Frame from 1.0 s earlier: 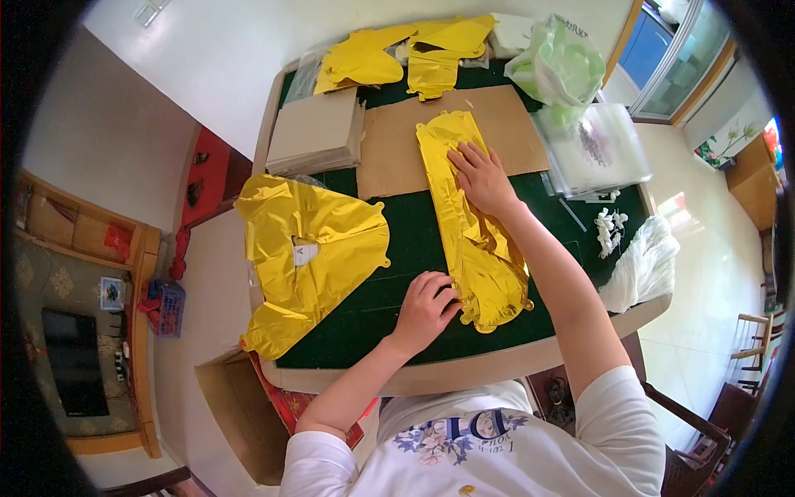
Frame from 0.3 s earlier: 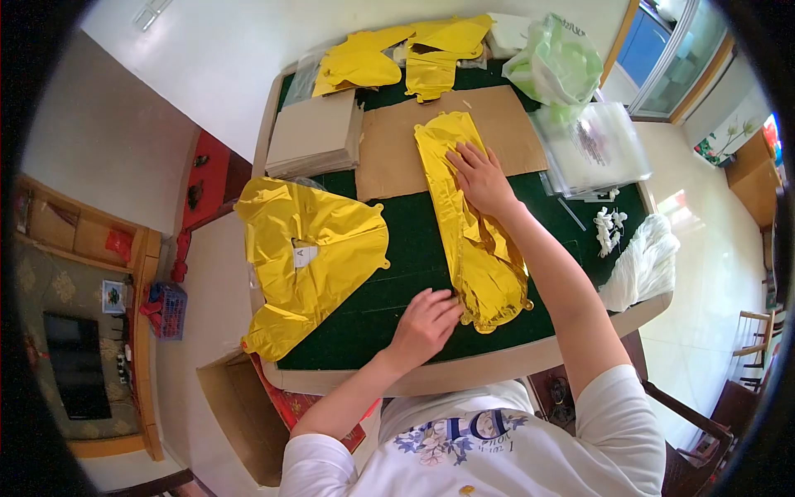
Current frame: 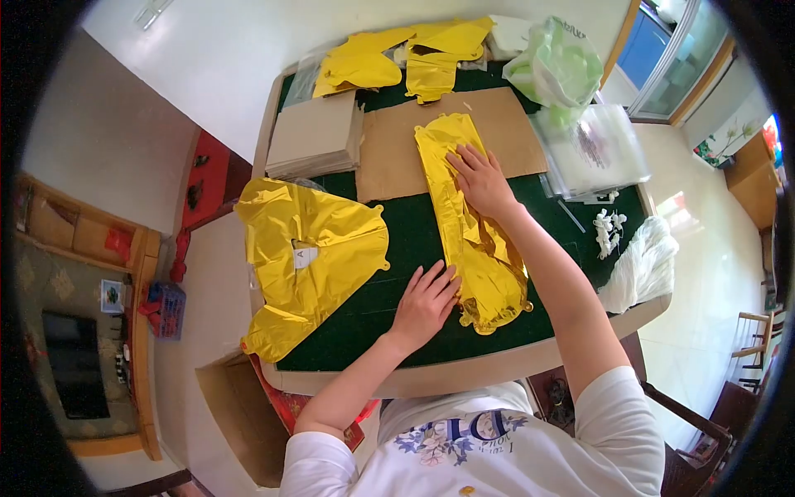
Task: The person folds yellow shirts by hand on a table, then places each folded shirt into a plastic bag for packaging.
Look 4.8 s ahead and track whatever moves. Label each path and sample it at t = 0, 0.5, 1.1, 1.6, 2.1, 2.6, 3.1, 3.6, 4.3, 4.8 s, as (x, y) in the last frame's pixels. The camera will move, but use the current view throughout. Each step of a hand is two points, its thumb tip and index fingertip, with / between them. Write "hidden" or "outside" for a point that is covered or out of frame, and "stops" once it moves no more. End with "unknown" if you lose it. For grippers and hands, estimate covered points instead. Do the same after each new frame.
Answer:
left hand: (452, 300)/(457, 280) (457, 335)/(463, 304) (443, 272)/(447, 247) (436, 176)/(427, 155) (446, 242)/(442, 213) (450, 296)/(451, 266) (455, 310)/(455, 281) (442, 324)/(452, 294) (434, 333)/(460, 310) (431, 309)/(448, 296)

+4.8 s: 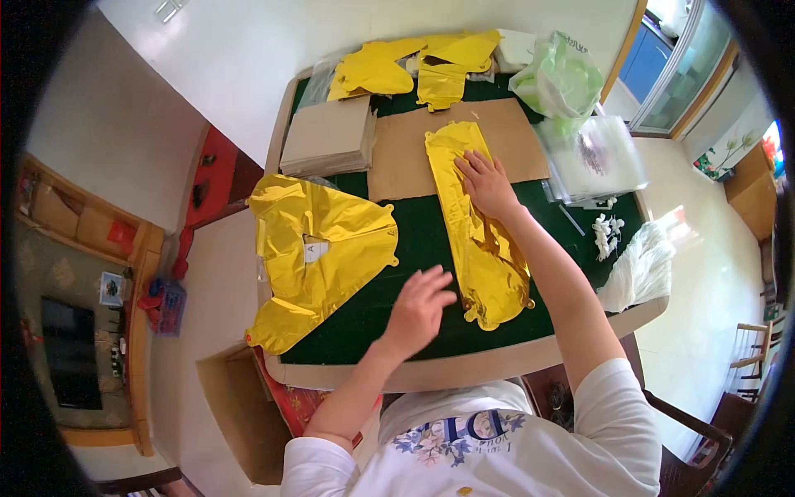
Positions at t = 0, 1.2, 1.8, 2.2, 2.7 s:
left hand: (438, 303)/(455, 290) (457, 189)/(453, 167) (462, 189)/(452, 166) (464, 192)/(451, 167) (461, 197)/(452, 169)
right hand: (467, 180)/(460, 160) (520, 206)/(521, 208) (486, 215)/(478, 191) (482, 232)/(473, 212) (385, 141)/(396, 141)

